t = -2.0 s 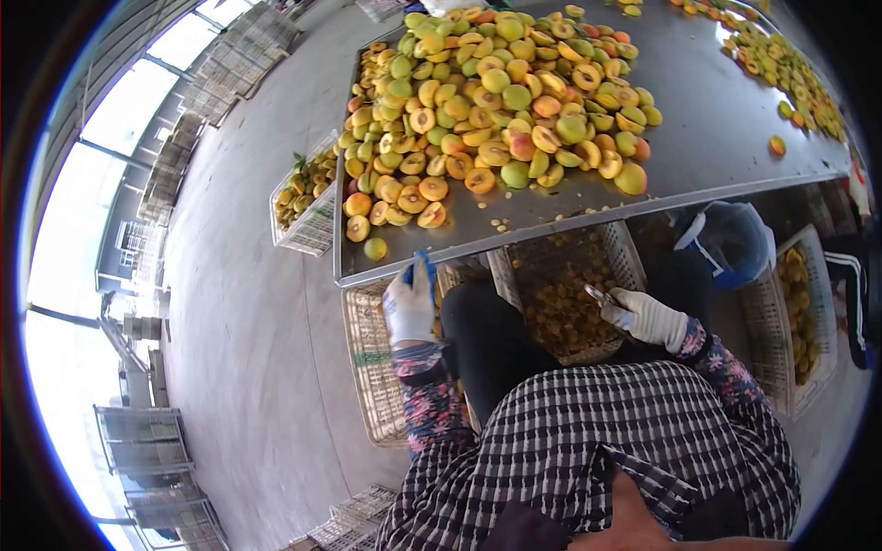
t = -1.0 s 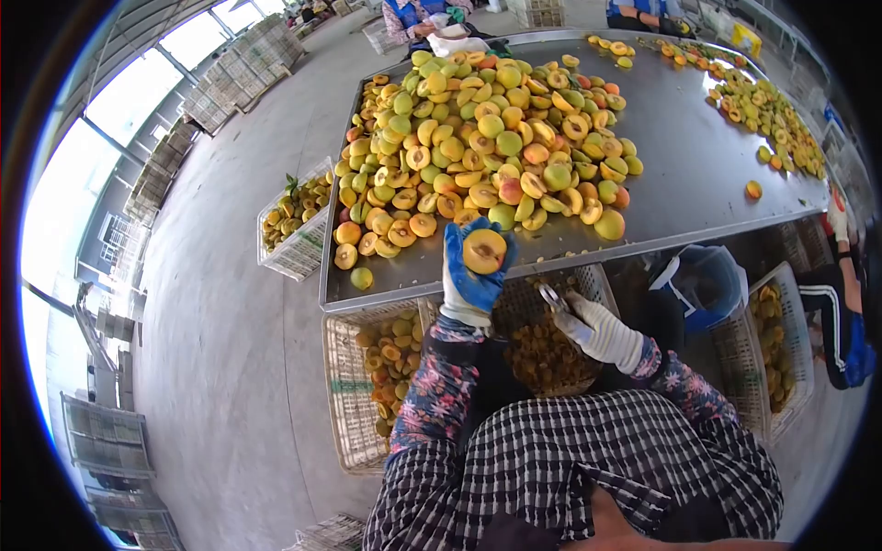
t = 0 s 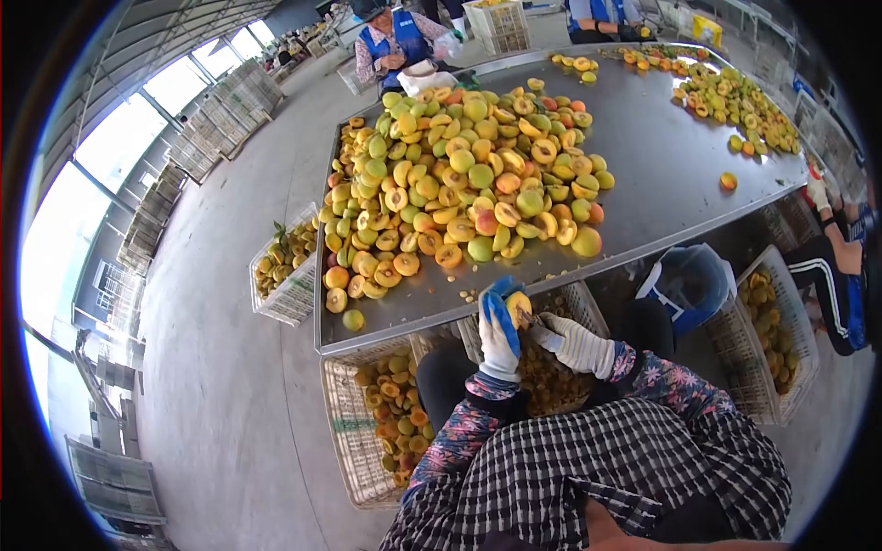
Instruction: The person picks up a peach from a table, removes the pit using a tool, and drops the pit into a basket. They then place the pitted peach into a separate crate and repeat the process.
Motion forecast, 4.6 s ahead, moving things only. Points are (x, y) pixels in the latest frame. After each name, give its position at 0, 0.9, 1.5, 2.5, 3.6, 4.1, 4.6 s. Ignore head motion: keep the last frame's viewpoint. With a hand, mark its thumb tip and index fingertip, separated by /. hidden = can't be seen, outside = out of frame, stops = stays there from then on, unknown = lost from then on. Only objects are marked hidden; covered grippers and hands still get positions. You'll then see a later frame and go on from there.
metal pitting tool: (540, 332) (534, 340) (546, 346) (554, 371) (538, 310) (539, 326) (534, 340)
yellow peach half: (517, 309) (520, 325) (534, 328) hidden hidden hidden hidden
yellow peach half: (448, 255) (448, 255) (448, 255) (449, 256) (523, 298) (525, 312) (521, 319)
left hand: (488, 296)/(513, 288) (501, 295)/(520, 300) (526, 294)/(539, 305) (440, 253)/(426, 252) (498, 284)/(519, 279) (492, 284)/(525, 289) (495, 290)/(530, 296)
right hand: (531, 335)/(527, 330) (531, 349)/(532, 347) (545, 341)/(547, 367) (566, 382)/(551, 355) (545, 328)/(551, 308) (547, 347)/(550, 326) (541, 350)/(533, 340)

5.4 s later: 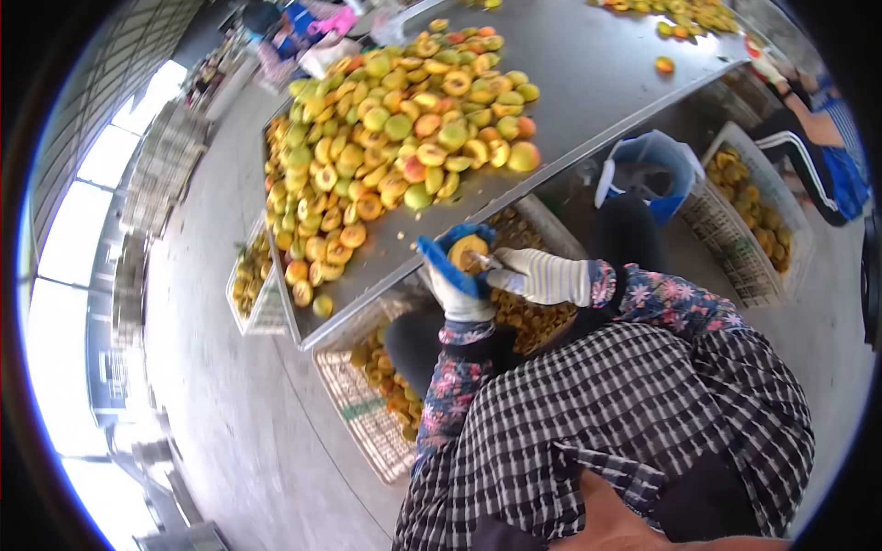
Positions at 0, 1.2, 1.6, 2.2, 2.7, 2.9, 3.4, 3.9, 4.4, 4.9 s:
metal pitting tool: (489, 264) (515, 297) (516, 299) (518, 304) (515, 311) (513, 308) (533, 214) hidden hidden hidden
yellow peach half: hidden hidden hidden (446, 233) (446, 233) (446, 233) (447, 214) (428, 188) (436, 239) (454, 241)
large yellow peach half: (522, 157) (522, 157) (527, 163) (477, 210) stops
left hand: (424, 240)/(468, 233) (399, 227)/(379, 214) (531, 138)/(517, 107) (477, 191)/(472, 178) (402, 180)/(387, 190) (434, 190)/(404, 195) (464, 185)/(443, 174) (423, 197)/(427, 186) (427, 237)/(439, 222) (424, 232)/(451, 219)
right hand: (491, 279)/(493, 276) (531, 310)/(518, 295) (528, 315)/(517, 299) (534, 319)/(520, 305) (530, 326)/(521, 314) (526, 319)/(518, 309) (540, 231)/(532, 225) (821, 207)/(803, 202) (799, 228)/(781, 227) (654, 203)/(626, 208)

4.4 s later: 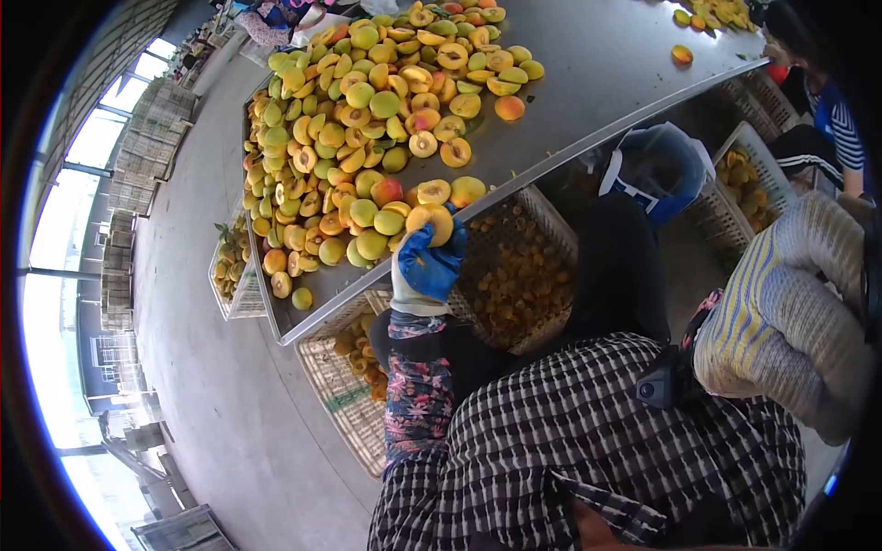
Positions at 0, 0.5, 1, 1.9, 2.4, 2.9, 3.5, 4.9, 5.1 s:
metal pitting tool: hidden hidden (476, 234) (487, 259) (480, 264) (499, 269) (523, 283) (473, 235) (475, 248)
yellow peach half: (429, 225) (448, 227) (454, 238) (464, 247) (469, 247) (490, 248) hidden hidden hidden
yellow peach half: (434, 191) (434, 191) (434, 191) (434, 191) (434, 191) (434, 191) (434, 191) (455, 228) (456, 234)
left hand: (419, 224)/(432, 206) (415, 218)/(445, 203) (432, 229)/(445, 205) (432, 226)/(456, 219) (440, 225)/(467, 222) (465, 220)/(486, 222) (403, 269)/(399, 261) (399, 218)/(444, 198) (404, 226)/(447, 208)
right hand: (839, 268)/(825, 265) (713, 224)/(682, 227) (489, 259)/(493, 236) (501, 273)/(499, 250) (481, 289)/(482, 289) (499, 274)/(499, 288) (529, 309)/(531, 294) (485, 258)/(491, 235) (490, 264)/(491, 240)

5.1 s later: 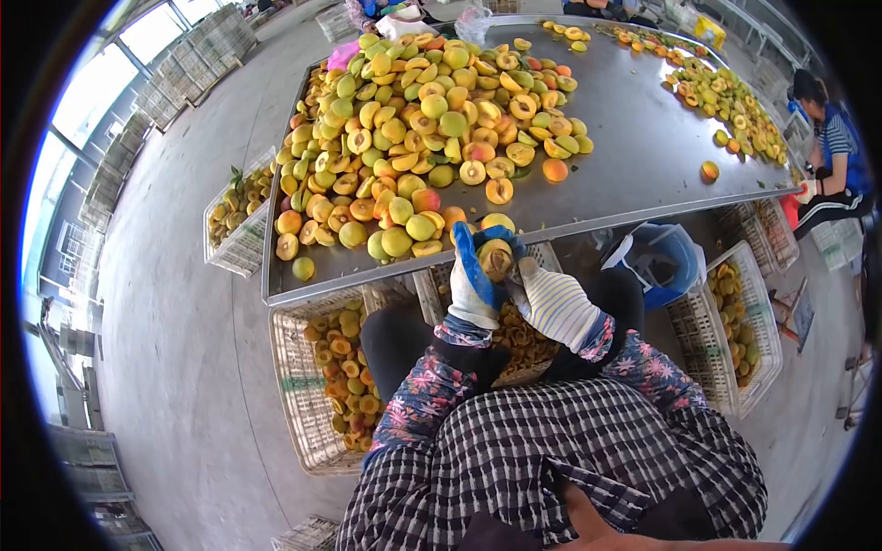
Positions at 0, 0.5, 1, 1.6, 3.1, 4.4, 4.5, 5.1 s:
metal pitting tool: (507, 273) (508, 281) (508, 281) (517, 289) (556, 301) (526, 271) (519, 270) (517, 293)
yellow peach half: (495, 256) (497, 263) (502, 264) (513, 270) hidden hidden hidden hidden
yellow peach half: (464, 235) (464, 235) (464, 235) (464, 235) (464, 235) (500, 256) (505, 258) (510, 274)
left hand: (460, 231)/(498, 231) (477, 235)/(503, 241) (477, 229)/(506, 243) (505, 245)/(511, 245) (393, 272)/(382, 269) (459, 227)/(502, 228) (466, 229)/(511, 233) (476, 236)/(517, 251)
right hand: (516, 291)/(522, 271) (517, 301)/(517, 278) (508, 294)/(502, 297) (517, 295)/(517, 308) (555, 315)/(550, 318) (531, 295)/(530, 286) (524, 293)/(529, 279) (519, 301)/(512, 298)

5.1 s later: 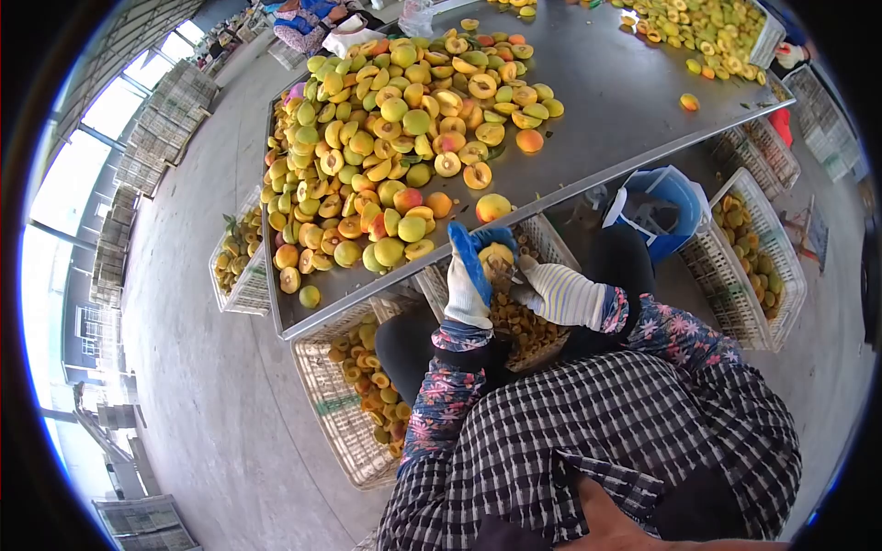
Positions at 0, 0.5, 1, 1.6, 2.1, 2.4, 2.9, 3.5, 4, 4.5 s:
metal pitting tool: (513, 275) (513, 279) (512, 279) (526, 289) (529, 309) (531, 319) (528, 282) (506, 257) (509, 281) (507, 282)
yellow peach half: (496, 260) (498, 264) (501, 264) (478, 267) hidden hidden hidden hidden hidden hidden
large yellow peach half: (493, 208) (493, 208) (493, 208) (493, 208) (493, 208) (496, 202) (462, 205) (491, 245) (492, 263) (497, 263)
left hand: (452, 230)/(500, 234) (464, 231)/(500, 246) (464, 224)/(507, 246) (450, 231)/(476, 243) (435, 225)/(422, 216) (509, 205)/(485, 187) (432, 195)/(457, 184) (453, 232)/(485, 220) (444, 234)/(495, 237) (457, 225)/(499, 237)
right hand: (515, 283)/(509, 281) (517, 273)/(506, 284) (513, 288)/(512, 308) (534, 305)/(533, 311) (563, 332)/(556, 322) (545, 332)/(533, 313) (540, 301)/(537, 287) (523, 279)/(528, 254) (513, 285)/(511, 290) (516, 280)/(508, 291)

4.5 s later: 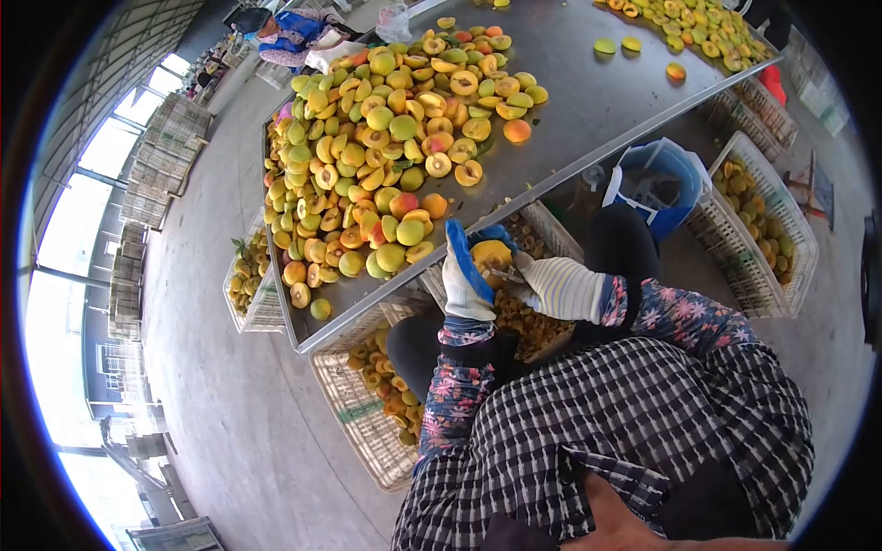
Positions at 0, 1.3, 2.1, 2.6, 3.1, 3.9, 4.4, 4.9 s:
metal pitting tool: (506, 275) (534, 284) (532, 292) (489, 263) (502, 273) (502, 285) stops
large yellow peach half: (491, 258) (445, 278) hidden hidden hidden hidden hidden hidden
yellow-green peach half: (409, 231) (409, 231) (416, 218) (473, 259) (485, 261) (483, 271) stops
left hand: (447, 226)/(491, 231) (410, 255)/(426, 250) (420, 217)/(398, 206) (432, 242)/(470, 229) (447, 242)/(486, 239) (441, 258)/(474, 252) stops
right hand: (514, 272)/(508, 284) (539, 306)/(543, 288) (537, 307)/(543, 291) (506, 282)/(512, 264) (520, 291)/(519, 266) (509, 293)/(511, 287) (509, 294)/(505, 294) (506, 310)/(502, 299)

